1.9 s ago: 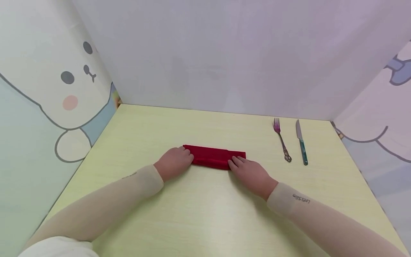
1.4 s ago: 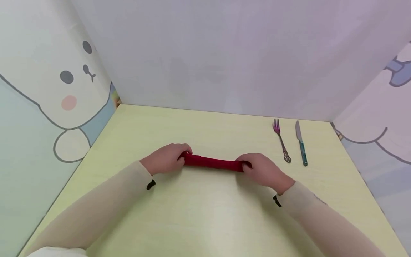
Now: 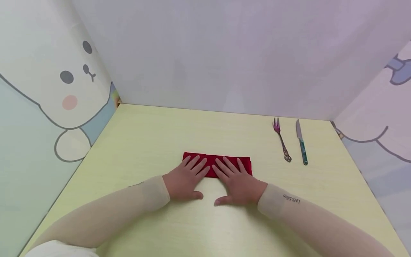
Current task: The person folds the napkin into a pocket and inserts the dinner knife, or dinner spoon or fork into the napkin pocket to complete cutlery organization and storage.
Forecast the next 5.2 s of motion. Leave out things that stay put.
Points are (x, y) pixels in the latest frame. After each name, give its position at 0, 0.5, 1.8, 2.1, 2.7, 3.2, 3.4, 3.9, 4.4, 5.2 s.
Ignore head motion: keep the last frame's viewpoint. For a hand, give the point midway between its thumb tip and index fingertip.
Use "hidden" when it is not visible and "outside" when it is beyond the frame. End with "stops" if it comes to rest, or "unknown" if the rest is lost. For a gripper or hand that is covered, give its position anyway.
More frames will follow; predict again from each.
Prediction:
right hand: (214, 187) (223, 185) (223, 188) (223, 189) (225, 184) (221, 165) (219, 161) (215, 161) (212, 158) (218, 163)

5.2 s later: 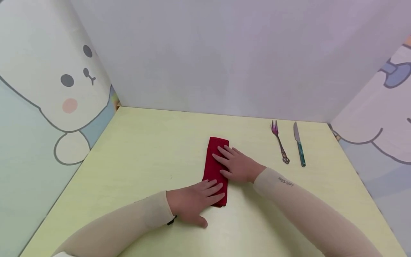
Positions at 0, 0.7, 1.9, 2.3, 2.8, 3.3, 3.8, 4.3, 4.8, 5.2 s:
purple metal fork: (280, 142) (280, 142) (280, 142) (280, 142) (280, 142) (279, 141) (283, 142) (282, 139) (262, 139) (243, 139)
right hand: (217, 165) (217, 161) (260, 144) (284, 131) (285, 136) (281, 141) (283, 142) (281, 138) (262, 137) (244, 137)

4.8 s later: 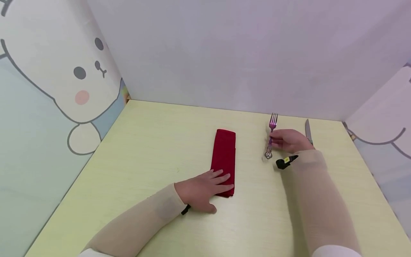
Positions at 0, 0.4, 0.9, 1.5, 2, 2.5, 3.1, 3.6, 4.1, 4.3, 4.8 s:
purple metal fork: (271, 136) (251, 136) (236, 135) (221, 137) (219, 140) (219, 146) (219, 147) (218, 152) (218, 154) (219, 155) (219, 159)
right hand: (271, 135) (253, 134) (238, 132) (223, 133) (220, 139) (217, 146) (216, 146) (216, 152) (218, 149) (218, 151) (217, 159)

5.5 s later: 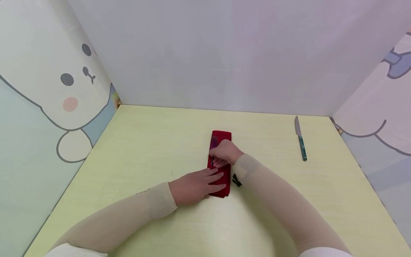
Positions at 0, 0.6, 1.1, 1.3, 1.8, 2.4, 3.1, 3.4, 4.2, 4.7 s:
teal-handled dinner knife: (301, 138) (301, 138) (301, 138) (301, 138) (301, 138) (301, 138) (301, 138) (297, 137) (291, 134) (286, 131)
right hand: (212, 158) (213, 158) (216, 158) (225, 152) (277, 135) (319, 126) (304, 137) (303, 140) unknown

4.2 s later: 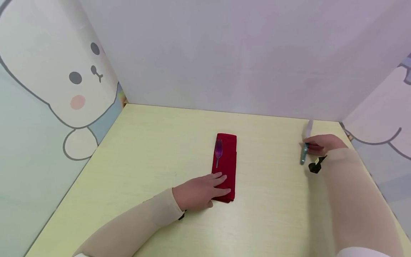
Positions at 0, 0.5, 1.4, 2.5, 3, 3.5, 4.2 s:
teal-handled dinner knife: (301, 140) (296, 137) (254, 138) (230, 130) (229, 132) (226, 139) (226, 148)

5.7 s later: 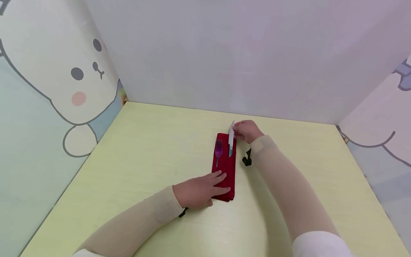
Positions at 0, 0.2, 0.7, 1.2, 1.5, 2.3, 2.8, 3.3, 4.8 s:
teal-handled dinner knife: (231, 148) (231, 151) (230, 155) (230, 156) (230, 156) (230, 155) stops
left hand: (221, 200) (220, 200) (221, 198) (221, 197) (221, 197) (215, 176) (216, 177) (216, 178) (216, 192)
right hand: (234, 127) (235, 130) (234, 137) (234, 143) (234, 143) (229, 172) (229, 176) (228, 175) (228, 183)

